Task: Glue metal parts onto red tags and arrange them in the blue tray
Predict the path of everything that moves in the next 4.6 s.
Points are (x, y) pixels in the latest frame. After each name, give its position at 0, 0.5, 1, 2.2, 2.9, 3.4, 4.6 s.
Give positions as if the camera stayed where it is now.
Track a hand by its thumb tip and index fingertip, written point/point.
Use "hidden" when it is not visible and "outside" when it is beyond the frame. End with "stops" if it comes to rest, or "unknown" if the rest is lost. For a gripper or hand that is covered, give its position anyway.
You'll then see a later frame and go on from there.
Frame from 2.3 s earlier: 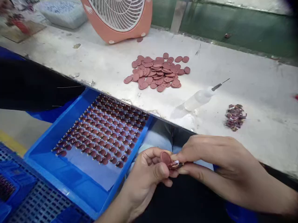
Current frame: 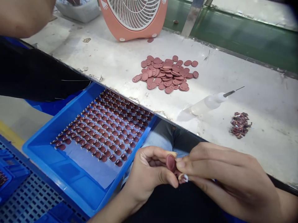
red oval tag: (171, 163) (166, 153) (166, 159) (132, 146) (102, 167) hidden hidden
small red and silver metal part: (182, 177) (173, 160) (167, 151) (123, 152) (105, 165) hidden hidden
needle-tip glue bottle: (210, 103) (210, 103) (210, 103) (210, 103) (210, 103) (210, 103) (239, 144)
left hand: (183, 183)/(173, 160) (170, 160)/(168, 156) (159, 151)/(169, 152) (128, 152)/(126, 152) (104, 167)/(106, 166) (110, 155)/(108, 152) (200, 174)/(198, 151)
right hand: (190, 171)/(180, 171) (179, 162)/(173, 163) (182, 153)/(174, 148) (156, 164)/(151, 161) (171, 161)/(168, 160) (204, 133)/(214, 123) (201, 149)/(206, 142)

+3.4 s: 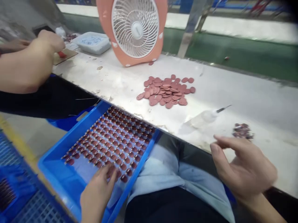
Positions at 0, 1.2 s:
needle-tip glue bottle: (205, 118) (234, 158)
left hand: (117, 168)/(116, 165) (204, 188)/(199, 164)
right hand: (207, 146)/(214, 136) (202, 162)/(207, 155)

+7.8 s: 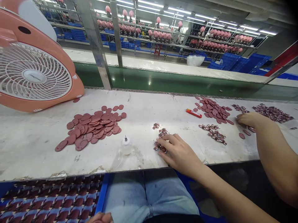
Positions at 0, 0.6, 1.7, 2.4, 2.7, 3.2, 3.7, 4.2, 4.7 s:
small red and silver metal part: hidden (146, 177) outside outside outside outside outside outside outside
right hand: (162, 150)/(157, 144) (147, 180)/(143, 186) outside outside unknown

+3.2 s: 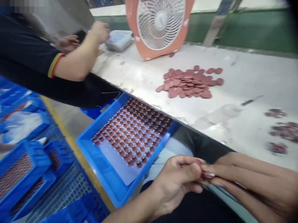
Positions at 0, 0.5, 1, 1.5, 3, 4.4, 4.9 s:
red oval tag: (201, 168) (203, 165) (201, 164) (198, 163) (181, 143) hidden hidden
small red and silver metal part: (208, 175) (213, 174) (210, 173) (206, 172) (174, 148) hidden hidden
left hand: (203, 165)/(204, 163) (206, 163)/(206, 165) (204, 163)/(204, 165) (199, 161)/(200, 163) (182, 150)/(176, 150) unknown
right hand: (216, 177)/(203, 173) (223, 178)/(208, 173) (220, 176)/(206, 172) (215, 176)/(199, 169) (184, 157)/(180, 151) outside outside

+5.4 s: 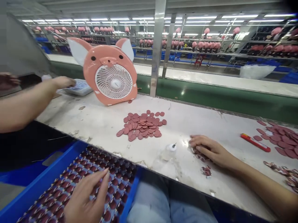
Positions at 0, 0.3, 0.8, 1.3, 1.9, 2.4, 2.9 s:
needle-tip glue bottle: (169, 151) (169, 151) (171, 153) (212, 176) (218, 178) (228, 190) (195, 194)
red oval tag: hidden hidden hidden hidden hidden (149, 158) (174, 204)
right hand: (195, 145)/(190, 146) (191, 155)/(188, 144) (169, 160)/(167, 150) (203, 181)/(204, 165) (207, 178)/(209, 165) (209, 191)/(208, 176) (180, 200)/(183, 190)

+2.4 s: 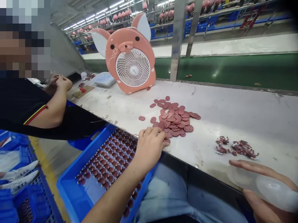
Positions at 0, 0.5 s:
needle-tip glue bottle: (265, 189) (215, 181)
red oval tag: (166, 142) (189, 184)
left hand: (167, 142)/(166, 141) (198, 191)/(185, 187)
right hand: (236, 184)/(237, 169) (196, 183)/(201, 175)

